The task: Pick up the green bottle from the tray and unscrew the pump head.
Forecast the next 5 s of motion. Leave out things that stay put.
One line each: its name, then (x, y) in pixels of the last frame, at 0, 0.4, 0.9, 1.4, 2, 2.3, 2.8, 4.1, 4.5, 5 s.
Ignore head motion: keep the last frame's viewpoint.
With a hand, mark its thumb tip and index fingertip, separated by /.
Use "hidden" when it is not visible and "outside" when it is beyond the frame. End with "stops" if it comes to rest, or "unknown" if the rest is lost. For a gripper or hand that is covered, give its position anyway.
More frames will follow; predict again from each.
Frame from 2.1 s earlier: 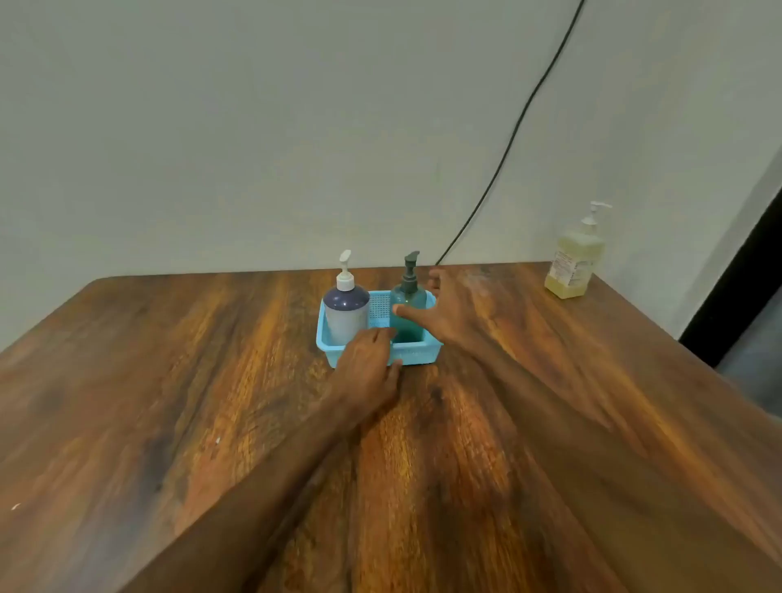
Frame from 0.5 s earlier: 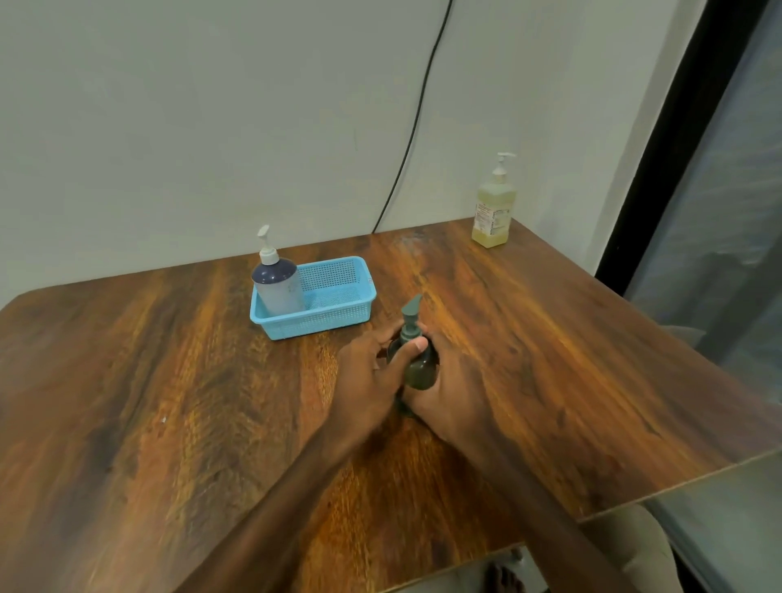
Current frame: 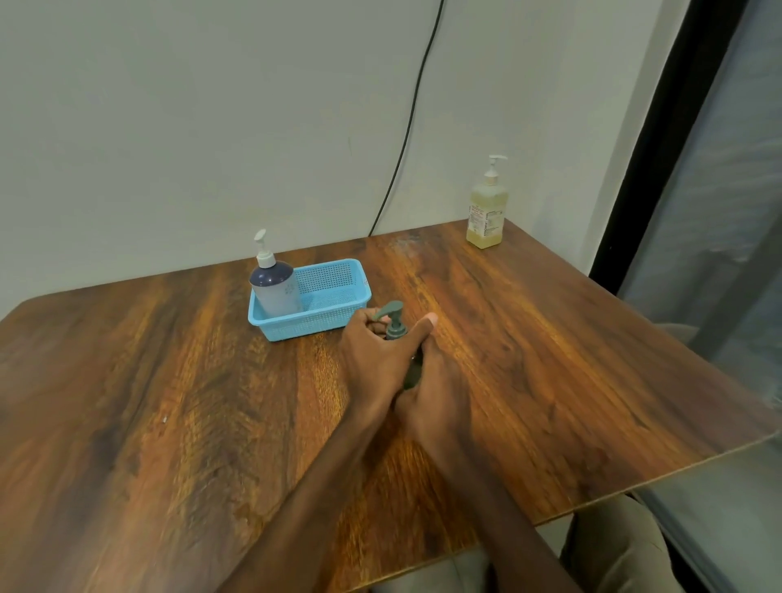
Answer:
green pump head with yellow tube: (395, 324) (401, 329) (397, 326) (399, 331) (400, 325) (398, 320) (399, 311) (399, 311) (408, 265) (436, 207)
left hand: (434, 312)/(396, 320) (422, 335)/(427, 324) (434, 326)/(400, 322) (433, 362)/(410, 330) (424, 382)/(402, 330) (420, 374)/(408, 322) (417, 369)/(408, 316) (420, 368)/(404, 312) (423, 368)/(408, 319) (424, 369)/(406, 321)
right hand: (389, 383)/(417, 332) (391, 363)/(410, 317) (378, 380)/(411, 336) (394, 403)/(410, 339) (385, 346)/(402, 316) (381, 343)/(405, 301) (382, 332)/(404, 295) (387, 333)/(397, 304) (397, 280)/(405, 250) (426, 219)/(438, 191)

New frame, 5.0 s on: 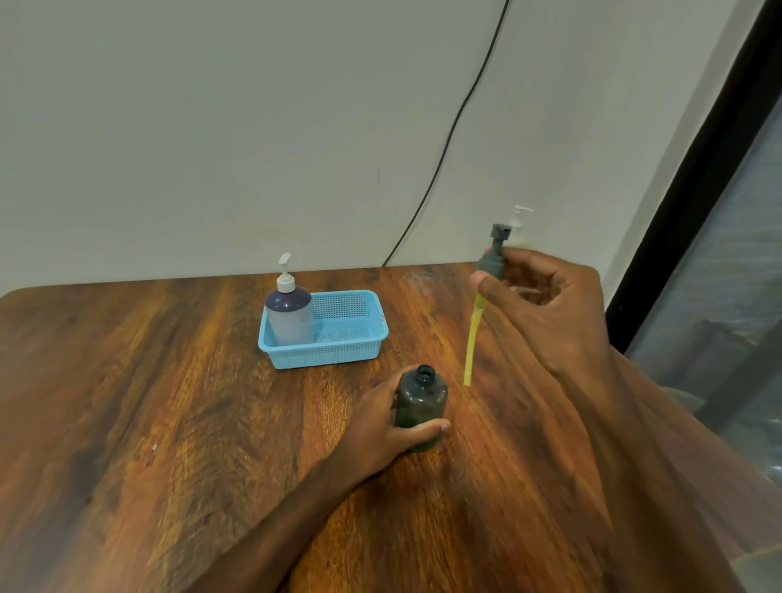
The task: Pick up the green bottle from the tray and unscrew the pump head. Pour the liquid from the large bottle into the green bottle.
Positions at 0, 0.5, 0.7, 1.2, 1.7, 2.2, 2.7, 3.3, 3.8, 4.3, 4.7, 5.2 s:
dark green bottle: (420, 407) (397, 392) stops
green pump head with yellow tube: (491, 264) (444, 383) (433, 392) (424, 395) stops
large square bottle of yellow liquid: (516, 245) (516, 245) (516, 245) (516, 245) (516, 245) (516, 245) (516, 245) (510, 259) (516, 274) (563, 319) (605, 415) (571, 440)
white pump head with tube: (518, 219) (518, 219) (518, 219) (518, 219) (518, 219) (518, 219) (518, 219) (518, 219) (521, 230) (573, 259) (623, 334) (586, 371)
left hand: (447, 424)/(432, 369) (430, 407)/(405, 358) (429, 408)/(400, 352) (429, 403)/(386, 339) (449, 391)/(419, 341) (528, 382)/(512, 383) (528, 360)/(510, 338) (516, 356)/(507, 340) (516, 353)/(506, 335) (503, 383)/(496, 369) (503, 420)/(500, 405) (566, 479)/(547, 401)
right hand: (479, 275)/(493, 247) (431, 386)/(441, 371) (425, 398)/(432, 386) (432, 398)/(446, 389) (473, 405)/(480, 404) (522, 392)/(508, 387) (506, 315)/(517, 307) (490, 267)/(519, 261) (498, 283)/(525, 268) (533, 334)/(565, 306) (566, 427)/(596, 383) (530, 451)/(571, 410)

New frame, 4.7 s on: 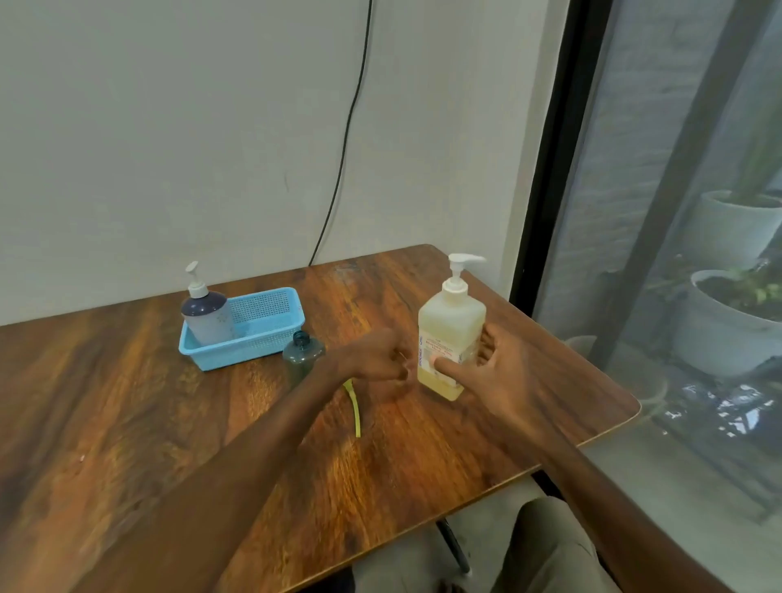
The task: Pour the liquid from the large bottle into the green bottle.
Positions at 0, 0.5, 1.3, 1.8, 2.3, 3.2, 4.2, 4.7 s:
large square bottle of yellow liquid: (450, 344) (434, 370) (424, 367) stops
white pump head with tube: (456, 279) (436, 313) (422, 314) (414, 310) stops
left hand: (402, 374)/(404, 363) (446, 407)/(431, 350) (448, 385)/(428, 331) (443, 388)/(426, 337) (444, 387)/(428, 338) (437, 392)/(432, 347) (437, 390)/(428, 339) (438, 390)/(428, 338)
right hand: (434, 363)/(463, 326) (414, 389)/(448, 352) (394, 367)/(442, 329) (414, 328)/(442, 315) (422, 325)/(440, 312) (425, 335)/(428, 310) (415, 333)/(435, 308) (413, 330)/(436, 300)

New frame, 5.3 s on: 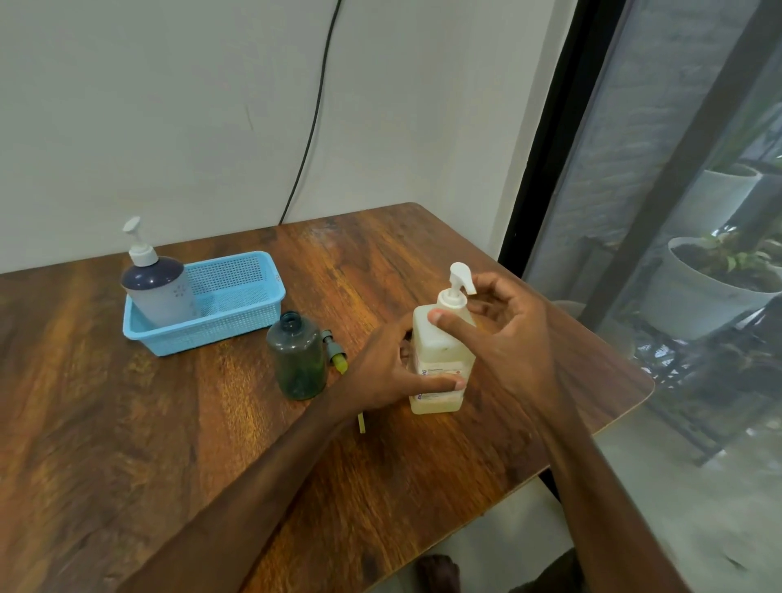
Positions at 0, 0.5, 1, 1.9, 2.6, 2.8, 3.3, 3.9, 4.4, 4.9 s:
white pump head with tube: (453, 293) (453, 293) (454, 295) (453, 294) (484, 238) (466, 266) (468, 268) (481, 246) (571, 149) (534, 222)
right hand: (435, 313)/(459, 279) (448, 310)/(461, 276) (453, 312)/(461, 277) (439, 311)/(459, 277) (479, 253)/(484, 219) (459, 284)/(459, 252) (460, 284)/(464, 252) (472, 262)/(483, 223) (552, 160)/(574, 124) (514, 224)/(517, 208)

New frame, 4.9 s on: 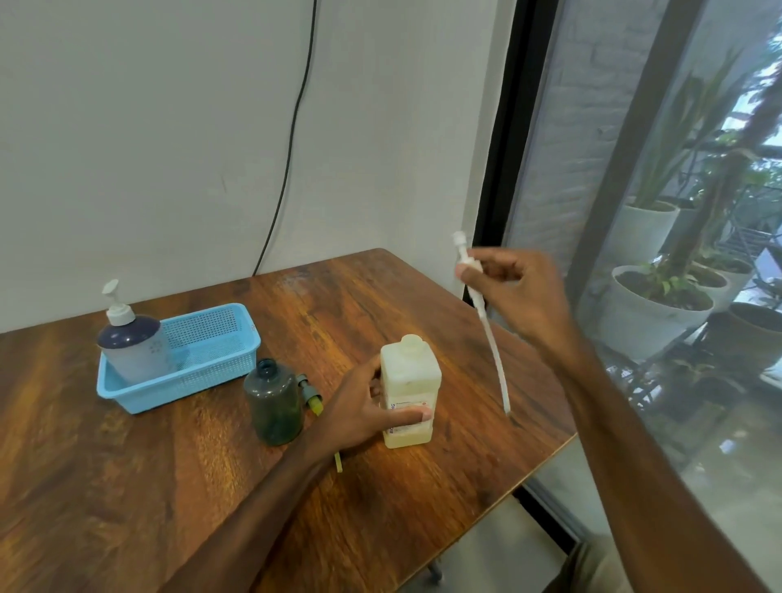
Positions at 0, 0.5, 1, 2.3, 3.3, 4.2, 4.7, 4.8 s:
dark green bottle: (274, 403) (274, 403) (274, 403) (299, 429) (342, 402) stops
large square bottle of yellow liquid: (409, 394) (409, 393) (409, 392) (406, 392) (405, 389) (427, 387) stops
white pump head with tube: (469, 268) (443, 382) (473, 466) stops
left hand: (421, 414)/(407, 365) (423, 411)/(403, 356) (424, 411)/(404, 357) (329, 444)/(290, 393) (375, 412)/(333, 363) (368, 422)/(360, 360) (358, 424)/(356, 362) (359, 423)/(357, 363)
right hand: (457, 269)/(459, 255) (423, 393)/(441, 382) (450, 395)/(439, 373) (375, 410)/(417, 361) (369, 409)/(410, 361) (413, 429)/(429, 372) (404, 428)/(424, 360) (405, 427)/(426, 358)

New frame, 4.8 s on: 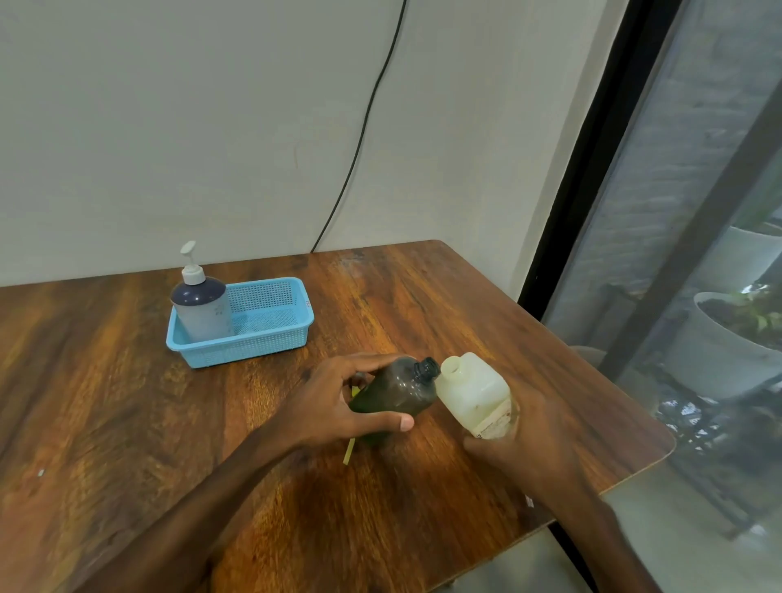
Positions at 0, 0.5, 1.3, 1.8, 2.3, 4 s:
dark green bottle: (396, 394) (396, 398) (403, 408) stops
large square bottle of yellow liquid: (475, 397) (477, 398) (482, 396) (478, 389) (475, 382) (472, 378)
left hand: (406, 419)/(410, 357) (409, 425)/(412, 359) (421, 433)/(420, 366) (418, 436)/(419, 372) (413, 437)/(414, 371) (411, 440)/(412, 368)
right hand: (452, 432)/(482, 363) (459, 441)/(484, 368) (470, 436)/(488, 366) unknown

